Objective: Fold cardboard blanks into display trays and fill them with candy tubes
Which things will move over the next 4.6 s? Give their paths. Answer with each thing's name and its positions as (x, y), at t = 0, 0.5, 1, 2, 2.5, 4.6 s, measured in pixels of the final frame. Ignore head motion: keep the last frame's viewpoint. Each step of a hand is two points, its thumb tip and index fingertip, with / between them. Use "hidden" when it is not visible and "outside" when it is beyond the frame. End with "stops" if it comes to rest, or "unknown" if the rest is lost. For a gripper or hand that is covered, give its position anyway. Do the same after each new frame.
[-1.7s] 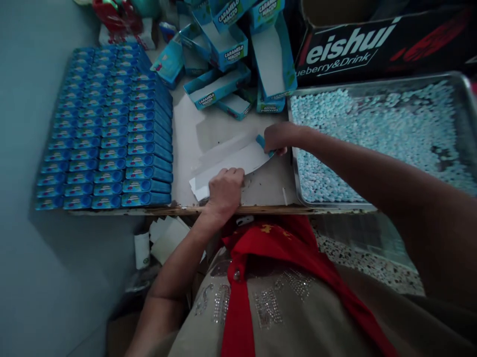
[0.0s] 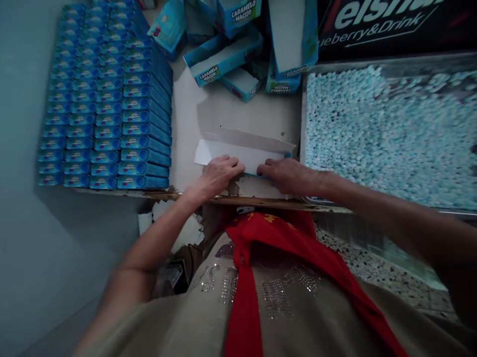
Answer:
blue cardboard display tray (folded from blank): (244, 155) (235, 143) (233, 163) (242, 156) (244, 159) (247, 175)
left hand: (236, 173)/(239, 176) (226, 131)/(235, 134) (218, 173)/(218, 177) (234, 166)/(221, 152) (235, 135)/(237, 124) (232, 140)/(232, 141)
right hand: (273, 183)/(258, 177) (256, 144)/(251, 150) (236, 162)/(233, 165) (256, 156)/(253, 162) (263, 140)/(269, 128) unknown

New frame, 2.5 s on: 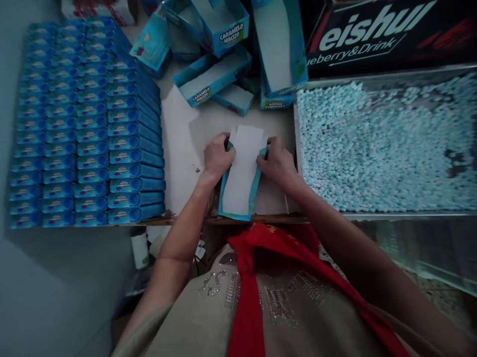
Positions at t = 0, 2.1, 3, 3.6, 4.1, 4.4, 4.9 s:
blue cardboard display tray (folded from blank): (242, 174) (244, 191) (250, 191) (252, 199) (248, 189) (259, 186) (245, 178)
left hand: (232, 151)/(233, 139) (229, 157)/(229, 157) (241, 158)/(234, 150) (246, 161)/(242, 156) (239, 155)/(239, 154) (227, 180)/(241, 181) (245, 200)/(238, 188)

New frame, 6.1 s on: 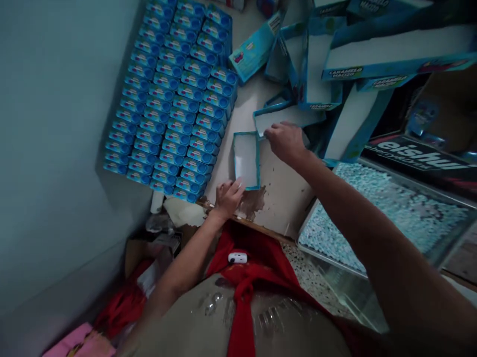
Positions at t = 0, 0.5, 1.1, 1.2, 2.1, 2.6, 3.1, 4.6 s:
blue cardboard display tray (folded from blank): (246, 161) (237, 172) stops
blue cardboard display tray: (287, 119) (276, 187) (269, 188) (269, 188) (273, 190) (283, 190) (283, 190) (276, 187)
bunch of blue candy tubes: (189, 185) (189, 185) (194, 189) (195, 189) (283, 175) (291, 170) stops
bunch of blue candy tubes: (199, 158) (199, 158) (199, 158) (199, 158) (199, 158) (199, 158) (201, 162) (272, 198)
left hand: (240, 194)/(242, 191) (222, 206)/(230, 201) (181, 208)/(188, 185) (180, 209)/(189, 187) (260, 207)/(262, 208) (237, 206)/(243, 204) (190, 219)/(196, 215) (269, 215)/(270, 191)
right hand: (271, 137)/(266, 136) (287, 214)/(279, 215) (190, 204)/(195, 179) (190, 203)/(192, 180) (279, 191)/(288, 161) (240, 184)/(247, 158) (193, 178)/(192, 156) (267, 213)/(263, 197)

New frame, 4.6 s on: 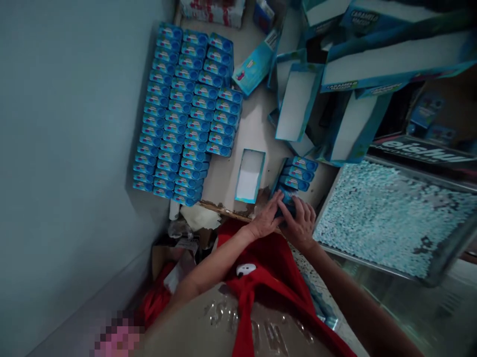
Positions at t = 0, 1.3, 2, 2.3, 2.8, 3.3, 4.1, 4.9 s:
blue cardboard display tray (folded from blank): (250, 176) (250, 176) (246, 190) (249, 183) (250, 176) stops
blue cardboard display tray: (289, 190) (289, 191) (289, 191) (289, 191) (289, 191) (289, 191) (289, 191) (300, 189)
bunch of blue candy tubes: (287, 202) (285, 200) (285, 200) (285, 200) (285, 200) (285, 200) (285, 200) (298, 200)
bunch of blue candy tubes: (222, 139) (221, 140) (249, 169) (252, 163) (253, 153) stops
bunch of blue candy tubes: (228, 107) (228, 107) (228, 107) (228, 107) (227, 107) (240, 202) (252, 178) (253, 183)
left hand: (284, 218)/(284, 195) (215, 152)/(223, 137) (240, 186)/(233, 175) (237, 181)/(236, 168) (237, 195)/(235, 180) (221, 201)/(228, 196) (246, 183)/(240, 170) (254, 161)/(235, 149)
right hand: (283, 215)/(278, 202) (221, 158)/(221, 134) (251, 184)/(259, 151) (251, 174)/(248, 146) (215, 109)/(230, 86) (236, 215)/(238, 183) (244, 194)/(242, 167) (328, 164)/(321, 163)

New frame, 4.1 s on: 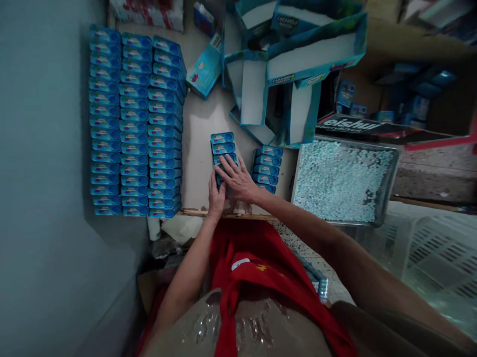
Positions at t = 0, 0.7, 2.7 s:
blue cardboard display tray (folded from blank): (226, 174) (229, 172) (259, 198)
blue cardboard display tray: (265, 174) (273, 174) (293, 182)
bunch of blue candy tubes: (270, 160) (274, 157) (295, 168)
bunch of blue candy tubes: (265, 182) (272, 185) (292, 193)
bunch of blue candy tubes: (223, 148) (225, 148) (257, 180)
bunch of blue candy tubes: (227, 176) (231, 179) (268, 204)
left hand: (223, 181)/(215, 171) (225, 159)/(204, 151) (292, 167)/(284, 156)
right hand: (223, 193)/(215, 167) (288, 148)/(282, 149) (294, 201)/(287, 207)

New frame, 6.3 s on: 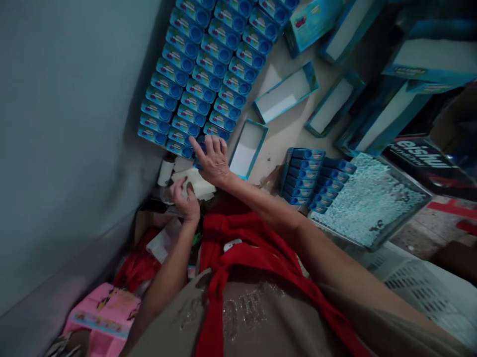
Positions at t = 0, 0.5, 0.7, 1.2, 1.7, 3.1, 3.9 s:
blue cardboard display tray: (286, 93) (286, 93) (286, 93) (295, 99) (288, 106) (295, 102) (305, 97)
bunch of blue candy tubes: (208, 151) (270, 128) (323, 82) (315, 73) (306, 77) (314, 75) (314, 75)
bunch of blue candy tubes: (226, 110) (226, 110) (226, 110) (226, 110) (226, 110) (221, 119) (294, 114)
right hand: (197, 166)/(189, 140) (257, 151)/(271, 97) (308, 97)/(354, 40) (303, 86)/(328, 37) (294, 96)/(310, 45) (209, 132)/(211, 109) (286, 129)/(291, 106)

